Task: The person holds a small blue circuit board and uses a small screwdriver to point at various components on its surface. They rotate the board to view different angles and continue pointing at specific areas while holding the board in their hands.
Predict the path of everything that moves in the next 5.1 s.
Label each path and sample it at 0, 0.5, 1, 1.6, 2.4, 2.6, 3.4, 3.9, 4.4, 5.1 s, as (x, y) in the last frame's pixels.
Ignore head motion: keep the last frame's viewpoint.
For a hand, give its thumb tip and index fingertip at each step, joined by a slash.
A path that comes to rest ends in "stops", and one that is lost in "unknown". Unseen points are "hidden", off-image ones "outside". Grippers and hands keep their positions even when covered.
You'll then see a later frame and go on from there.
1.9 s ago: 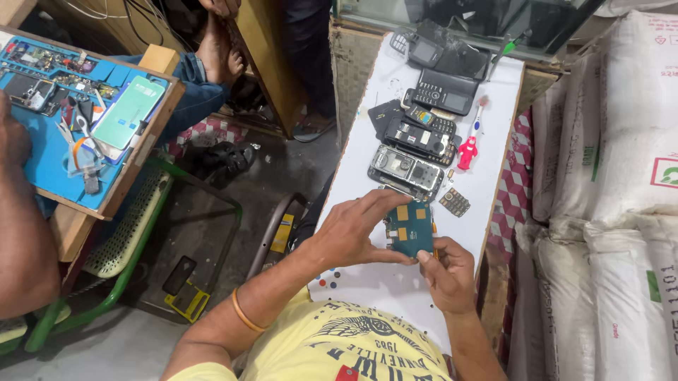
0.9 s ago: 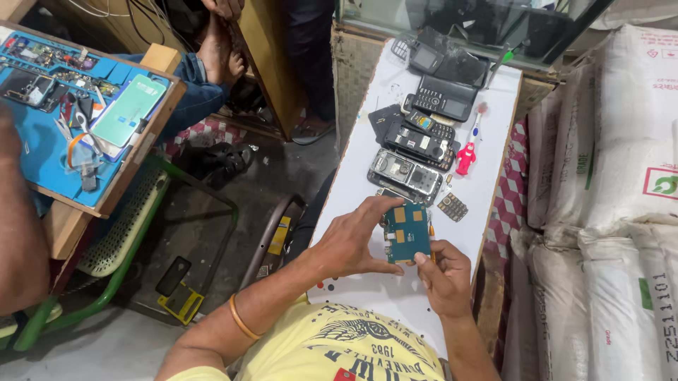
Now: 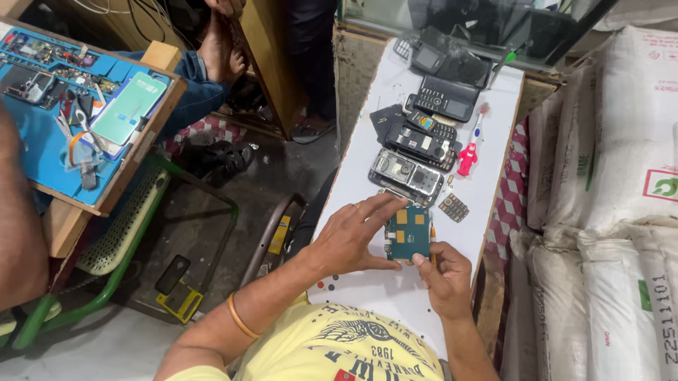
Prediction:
blue circuit board: (408, 234) (408, 235) (403, 235) (400, 237) (401, 237) (400, 239) (409, 234) (404, 231) (399, 241) (384, 255)
small orange screwdriver: (433, 246) (433, 247) (430, 248) (427, 249) (425, 250) (425, 250) (434, 246) (432, 244) (426, 249) (419, 249)
left hand: (398, 272)/(403, 200) (397, 275)/(405, 206) (401, 277)/(403, 201) (400, 275)/(403, 205) (402, 277)/(408, 207) (402, 275)/(410, 208) (404, 269)/(411, 202) (399, 263)/(419, 207) (398, 265)/(413, 213) (374, 258)/(382, 253)
right hand: (418, 259)/(418, 256) (419, 261)/(419, 256) (414, 260)/(417, 257) (411, 260)/(413, 258) (409, 261)/(410, 259) (408, 259)/(409, 260) (419, 255)/(420, 254) (412, 253)/(413, 250) (407, 257)/(408, 256) (398, 271)/(399, 260)

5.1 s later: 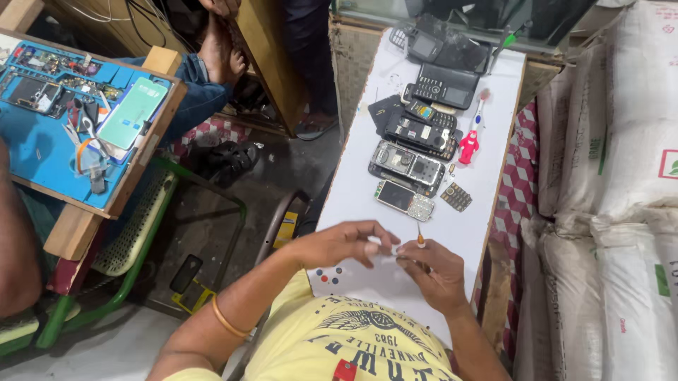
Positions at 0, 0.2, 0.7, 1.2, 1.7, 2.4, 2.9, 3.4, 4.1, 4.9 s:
blue circuit board: (386, 250) (384, 271) (386, 249) (385, 253) (388, 257) (405, 259) (407, 260) (410, 258) (394, 205) (404, 229)
small orange screwdriver: (421, 242) (416, 245) (428, 245) (418, 246) (420, 242) (430, 237) (427, 237) (433, 235) (440, 233) (450, 241)
left hand: (375, 253)/(384, 248) (372, 289)/(388, 264) (389, 282)/(393, 235) (379, 287)/(393, 239) (380, 289)/(397, 240) (395, 301)/(408, 226) (409, 306)/(415, 214) (411, 287)/(421, 225) (407, 232)/(398, 175) (406, 241)/(401, 204)
right hand: (401, 265)/(401, 254) (396, 269)/(398, 253) (403, 265)/(414, 230) (397, 286)/(409, 232) (397, 285)/(408, 229) (413, 283)/(420, 222) (420, 281)/(416, 225) (428, 273)/(419, 217) (428, 246)/(421, 236) (434, 242)/(436, 229)

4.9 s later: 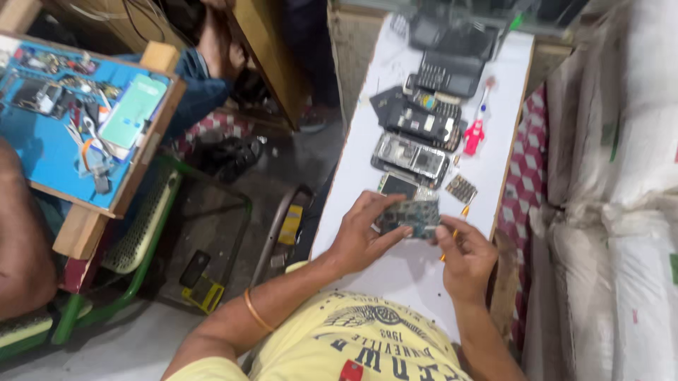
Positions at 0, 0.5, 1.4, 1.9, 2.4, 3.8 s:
blue circuit board: (409, 219) (405, 231) (406, 236) (405, 237) (404, 236) (396, 224)
small orange screwdriver: (457, 230) (455, 233) (454, 235) (454, 235) (454, 234) (441, 234)
left hand: (410, 232)/(404, 194) (403, 239)/(403, 217) (405, 244)/(404, 227) (404, 243)/(403, 227) (403, 242)/(402, 225) (396, 224)/(385, 204)
right hand: (440, 232)/(442, 218) (439, 234)/(439, 222) (437, 237)/(440, 223) (435, 237)/(439, 222) (434, 239)/(440, 221) (419, 244)/(432, 216)

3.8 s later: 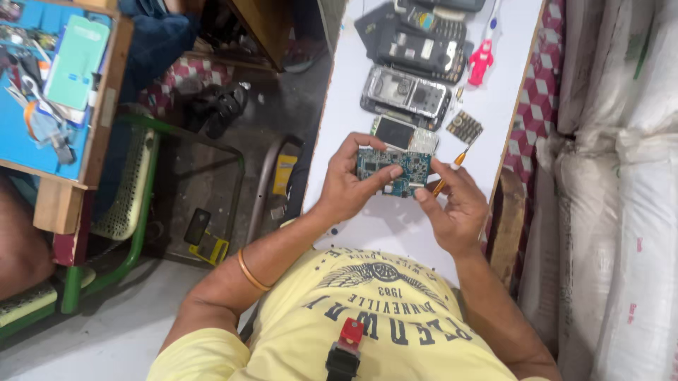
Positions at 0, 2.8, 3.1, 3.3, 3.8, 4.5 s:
blue circuit board: (394, 173) (408, 175) (417, 173) (412, 173) (403, 185) (410, 196)
small orange screwdriver: (444, 181) (440, 198) (446, 196) (447, 188) (437, 185) (430, 179)
right hand: (420, 193)/(435, 162) (444, 190)/(432, 179) (451, 189)/(440, 178) (441, 191)/(433, 178) (429, 205)/(423, 196) (435, 198)/(429, 192)

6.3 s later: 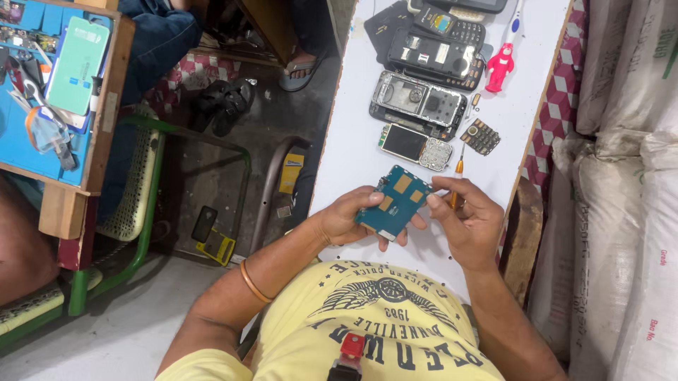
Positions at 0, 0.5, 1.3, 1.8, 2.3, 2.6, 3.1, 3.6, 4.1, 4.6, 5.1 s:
blue circuit board: (394, 202) (393, 204) (398, 208) (400, 213) (404, 198) (404, 195) (460, 179) (477, 173) (484, 172) (487, 169) (491, 167)
small orange screwdriver: (457, 188) (454, 191) (445, 187) (442, 195) (456, 182) (438, 182) (496, 182) (510, 180) (516, 181) stops
phone inner board with screen and keypad contacts: (416, 147) (416, 147) (416, 147) (416, 147) (416, 147) (416, 147) (416, 147) (416, 149) (415, 161) stops
left hand: (380, 191)/(416, 202) (389, 197)/(414, 205) (398, 205)/(416, 215) (400, 211)/(416, 218) (408, 228)/(406, 176) (403, 218)/(406, 169) (389, 168)/(389, 124) (388, 164)/(389, 125) (387, 175)/(387, 143) stops
right hand: (432, 200)/(435, 181) (429, 200)/(432, 189) (426, 199)/(427, 182) (421, 202)/(422, 185) (434, 194)/(438, 172) (424, 197)/(425, 180) (486, 185)/(486, 173) (505, 181)/(506, 173) (512, 181)/(513, 175) (515, 181)/(512, 179) (517, 181)/(517, 174)

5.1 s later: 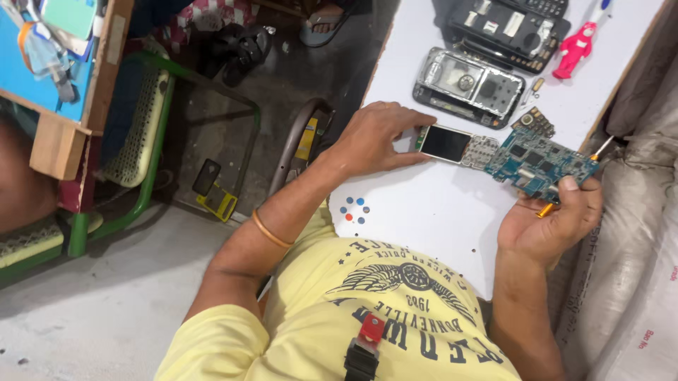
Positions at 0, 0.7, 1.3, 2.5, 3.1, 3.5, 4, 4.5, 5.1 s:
blue circuit board: (540, 166) (538, 167) (539, 166) (541, 167) (540, 168) (544, 167) (551, 170) (554, 171) (559, 168)
phone inner board with screen and keypad contacts: (458, 147) (451, 151) (451, 154) (453, 159) (454, 149) (463, 139) (492, 158) (489, 147) (487, 161)
left hand: (426, 161)/(433, 120) (419, 159)/(432, 118) (418, 166)/(428, 127) (422, 138)/(469, 129) (422, 133)/(472, 114) (424, 152)/(441, 110) (441, 172)/(451, 123) (437, 164)/(451, 109) (437, 174)/(453, 127)

